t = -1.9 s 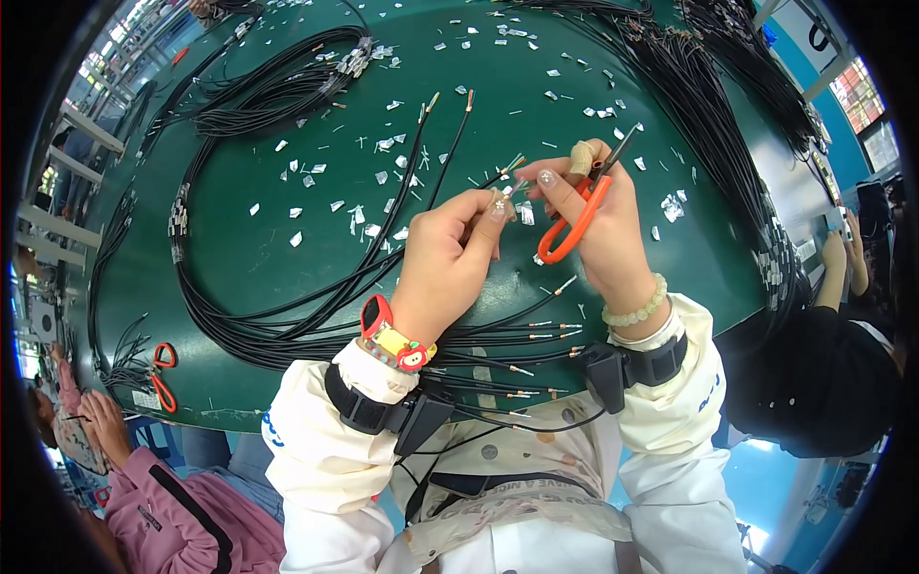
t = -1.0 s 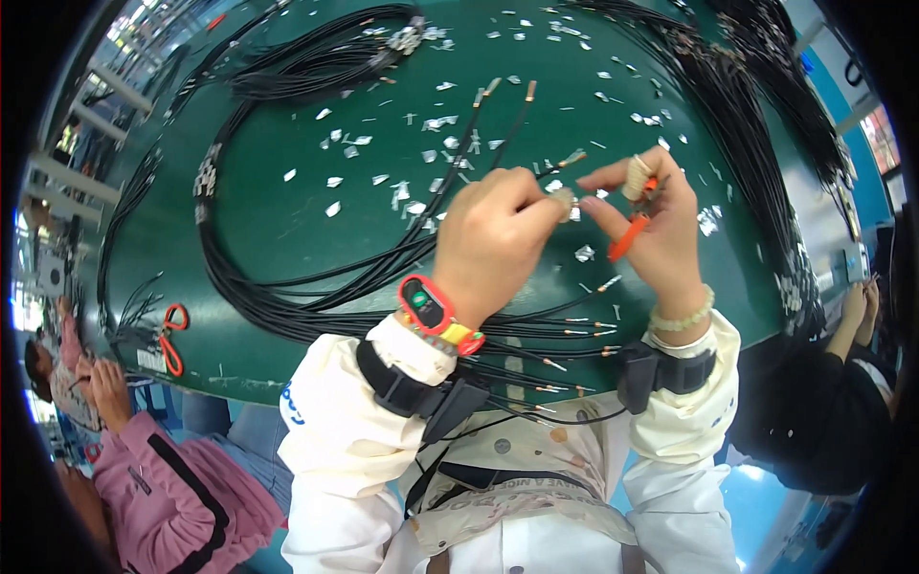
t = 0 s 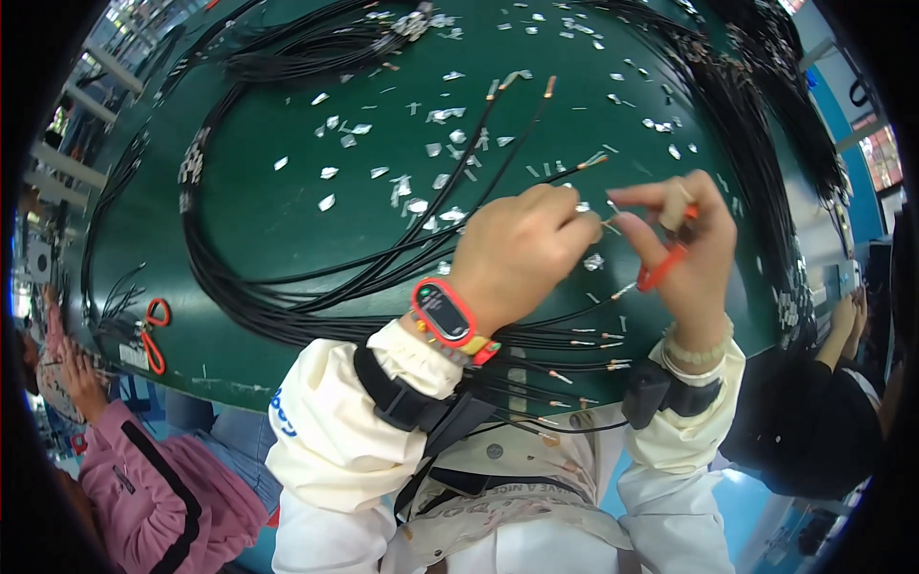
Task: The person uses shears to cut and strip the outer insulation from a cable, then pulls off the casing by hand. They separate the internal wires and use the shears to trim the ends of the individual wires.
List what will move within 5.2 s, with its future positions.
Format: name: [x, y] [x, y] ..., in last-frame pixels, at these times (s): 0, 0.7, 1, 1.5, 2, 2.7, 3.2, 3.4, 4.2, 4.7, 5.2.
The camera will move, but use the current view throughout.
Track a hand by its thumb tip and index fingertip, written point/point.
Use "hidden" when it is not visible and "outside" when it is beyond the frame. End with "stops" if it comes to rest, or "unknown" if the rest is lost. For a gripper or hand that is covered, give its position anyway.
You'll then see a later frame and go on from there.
orange-handled shears: [675, 247] [666, 240] [689, 225] [635, 233] [646, 233] [659, 208] [731, 268] [721, 244] [595, 272] [599, 275] [595, 258]
black cable with stripped end: [595, 222] [599, 221] [594, 217] [574, 216] [574, 220] [570, 220] [544, 197] [547, 201] [532, 196] [541, 201] [541, 195]
left hand: [579, 235]/[579, 234] [578, 228]/[580, 230] [576, 224]/[573, 225] [567, 227]/[566, 215] [582, 223]/[578, 220] [575, 218]/[565, 215] [550, 197]/[543, 184] [547, 188]/[546, 184] [538, 191]/[536, 199] [547, 199]/[542, 203] [547, 200]/[541, 199]
right hand: [609, 237]/[663, 231] [614, 233]/[655, 222] [633, 204]/[671, 201] [590, 216]/[640, 210] [593, 205]/[641, 199] [623, 169]/[637, 166] [781, 266]/[676, 202] [780, 246]/[654, 187] [578, 239]/[555, 304] [583, 231]/[559, 306] [601, 189]/[547, 291]

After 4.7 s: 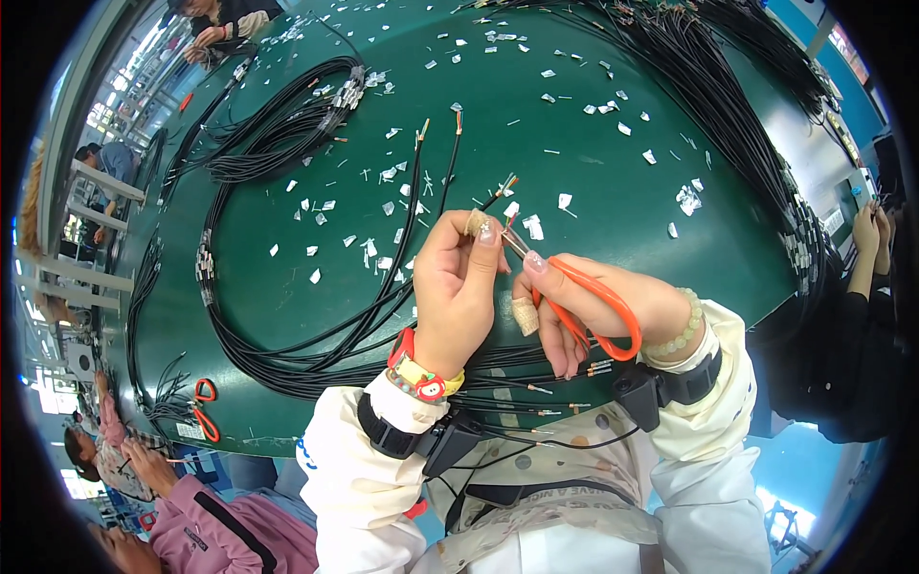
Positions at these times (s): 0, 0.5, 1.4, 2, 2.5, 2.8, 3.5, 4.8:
orange-handled shears: [566, 287] [559, 272] [525, 358] [652, 225] [667, 191] [618, 220] [613, 263] [561, 283]
black cable with stripped end: [497, 231] [496, 225] [536, 212] [541, 217] [509, 259] stops
black cable with stripped end: [563, 313] [563, 313] [563, 313] [563, 313] [563, 313] [539, 272] [503, 261] [476, 262]
left hand: [499, 229]/[500, 232] [501, 229]/[496, 229] [541, 243]/[534, 235] [565, 248]/[552, 243] [544, 286]/[561, 255] [548, 295]/[549, 268] [503, 257]/[523, 260] [465, 250]/[487, 288]
right hand: [534, 251]/[537, 324] [547, 204]/[521, 313] [523, 408]/[505, 330] [718, 197]/[634, 147] [647, 151]/[643, 147] [566, 200]/[596, 188] [544, 254]/[588, 229] [507, 322]/[564, 254]

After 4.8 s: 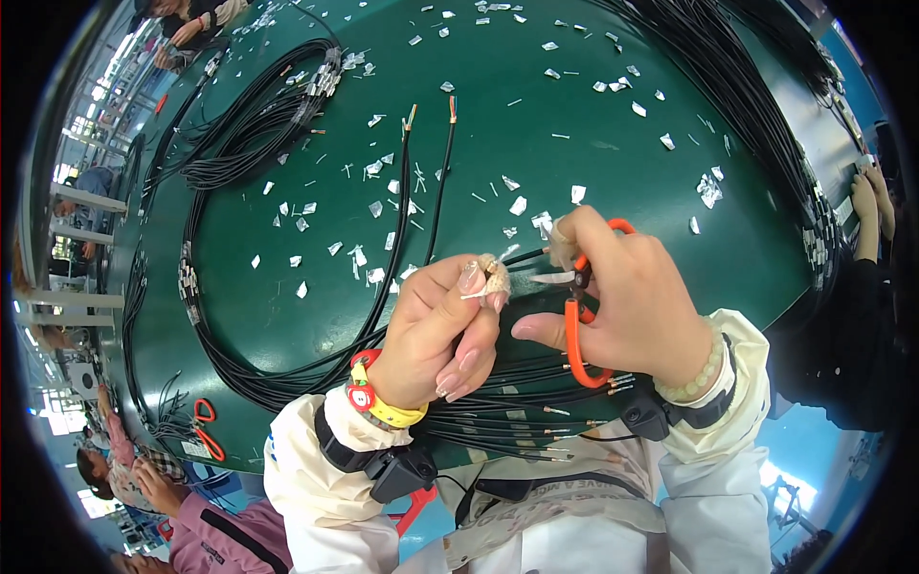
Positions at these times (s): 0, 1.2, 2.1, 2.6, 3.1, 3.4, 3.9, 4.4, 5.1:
orange-handled shears: [579, 291] [561, 323] [569, 244] [571, 249] [572, 246] [596, 230] [591, 233] [588, 233] [621, 278]
black cable with stripped end: [484, 281] [507, 281] [483, 253] [484, 251] [487, 236] [490, 234] [502, 243] [501, 242] [517, 233]
left hand: [468, 259]/[495, 301] [508, 282]/[524, 293] [464, 245]/[501, 275] [472, 245]/[503, 271] [483, 229]/[506, 250] [483, 224]/[509, 250] [493, 235]/[517, 267] [492, 234]/[516, 266] [520, 229]/[541, 244]
right hand: [520, 337]/[580, 258] [512, 346]/[542, 313] [547, 243]/[561, 209] [565, 248]/[559, 209] [564, 250]/[552, 212] [583, 231]/[569, 186] [591, 226]/[572, 195] [587, 228]/[570, 200] [592, 247]/[595, 240]

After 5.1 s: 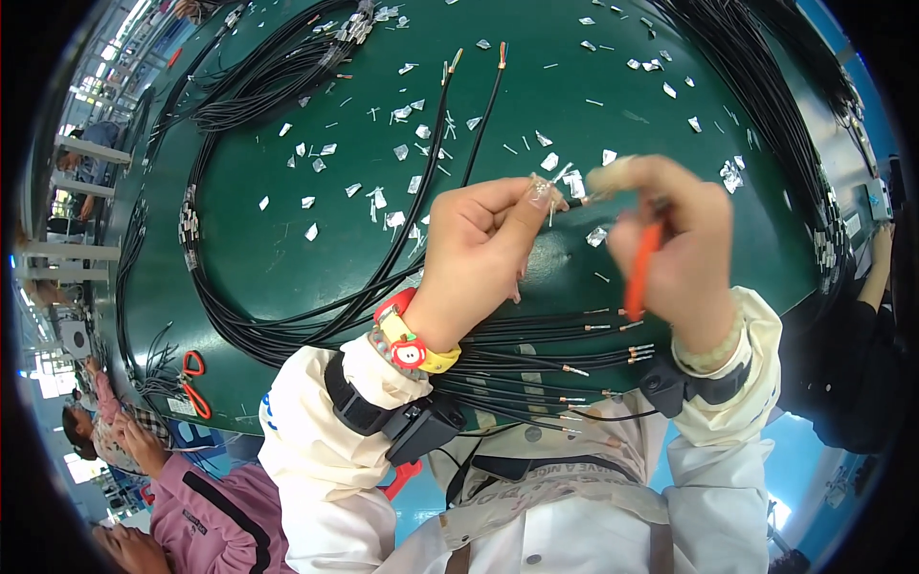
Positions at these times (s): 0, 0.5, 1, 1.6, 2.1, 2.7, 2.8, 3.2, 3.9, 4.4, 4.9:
orange-handled shears: [646, 247] [593, 335] [694, 221] [666, 234] [657, 234] [606, 235] [611, 238] [631, 201] [624, 223] [623, 223] [656, 224]
black cable with stripped end: [544, 191] [584, 238] [604, 236] [607, 228] [596, 269] [516, 247] [535, 266] [544, 271] [532, 243] stops
left hand: [548, 186]/[566, 207] [578, 262]/[578, 240] [580, 252]/[591, 239] [595, 242]/[586, 239] [567, 266]/[569, 261] [505, 231]/[529, 261] [525, 251]/[543, 284] [542, 271]/[557, 302] [526, 242]/[548, 266] [527, 248]/[552, 270] [529, 256]/[534, 231]
right hand: [619, 213]/[624, 205] [567, 397]/[607, 329] [635, 226]/[689, 218] [628, 237]/[655, 239] [606, 255]/[637, 231] [552, 230]/[605, 228] [550, 243]/[602, 222] [564, 216]/[612, 195] [558, 224]/[605, 197] [563, 218]/[606, 192] [595, 208]/[641, 191]

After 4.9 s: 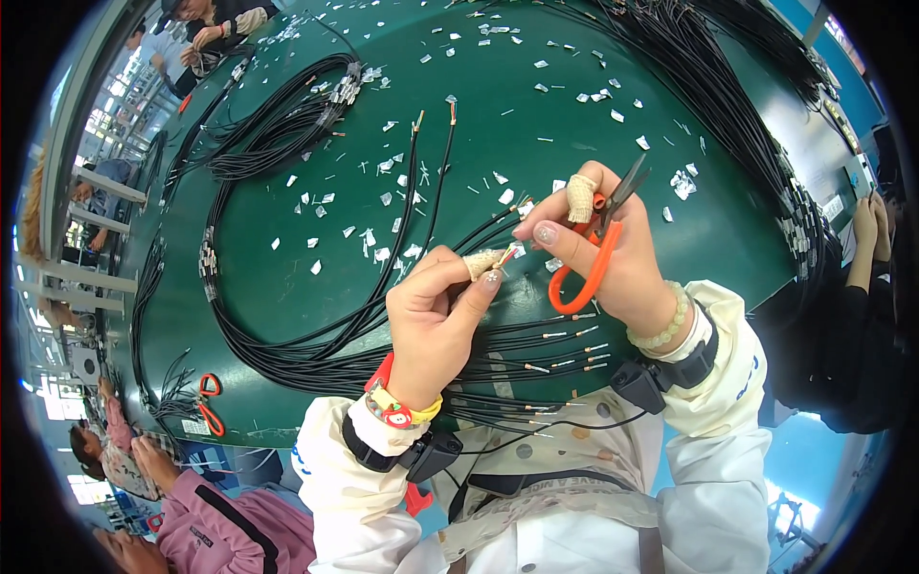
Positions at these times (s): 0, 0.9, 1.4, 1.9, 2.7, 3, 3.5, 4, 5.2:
orange-handled shears: [599, 238] [601, 245] [586, 235] [598, 228] [600, 243] [593, 244] [616, 264] [557, 313] [642, 199]
black cable with stripped end: [495, 267] [513, 258] [523, 276] [514, 273] [515, 247] [507, 246] [478, 246] [491, 259] [495, 251]
left hand: [497, 278]/[500, 257] [512, 271]/[507, 256] [515, 285]/[513, 268] [511, 283]/[504, 273] [515, 237]/[528, 248] [506, 234]/[512, 248] [473, 239]/[485, 248] [488, 254]/[495, 261] [366, 211]/[359, 202]
right hand: [540, 230]/[585, 212] [545, 235]/[593, 225] [547, 236]/[572, 212] [539, 222]/[579, 207] [535, 239]/[586, 223] [530, 242]/[577, 223] [599, 242]/[568, 252] [534, 293]/[535, 350] [674, 160]/[601, 157]

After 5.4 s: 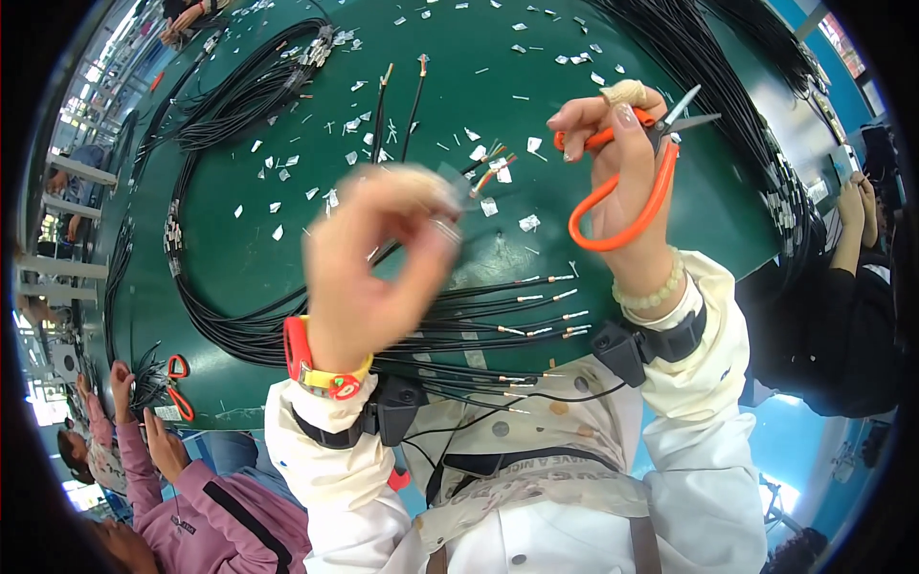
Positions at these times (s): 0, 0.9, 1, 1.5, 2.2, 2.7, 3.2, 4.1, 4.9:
orange-handled shears: [642, 155] [584, 182] [586, 184] [513, 342] [612, 231] [596, 182] [627, 194] [597, 202] [599, 211]
black cable with stripped end: [471, 195] [405, 141] stops
black cable with stripped end: [544, 281] [490, 204] [496, 213] [509, 197] [525, 184] [538, 177] [552, 203] [501, 206] [488, 220]
left hand: [438, 229]/[431, 200] [487, 222]/[492, 206] [492, 231]/[504, 225] [497, 222]/[503, 207] [514, 211]/[517, 189] [522, 206]/[527, 184] [530, 227]/[530, 211] [501, 220]/[509, 222] [479, 215]/[502, 246]
right hand: [623, 105]/[602, 96] [511, 182]/[554, 149] [513, 189]/[556, 158] [486, 386]/[482, 325] [543, 208]/[589, 191] [545, 166]/[575, 154] [566, 191]/[607, 169] [532, 198]/[563, 169] [520, 213]/[561, 170]

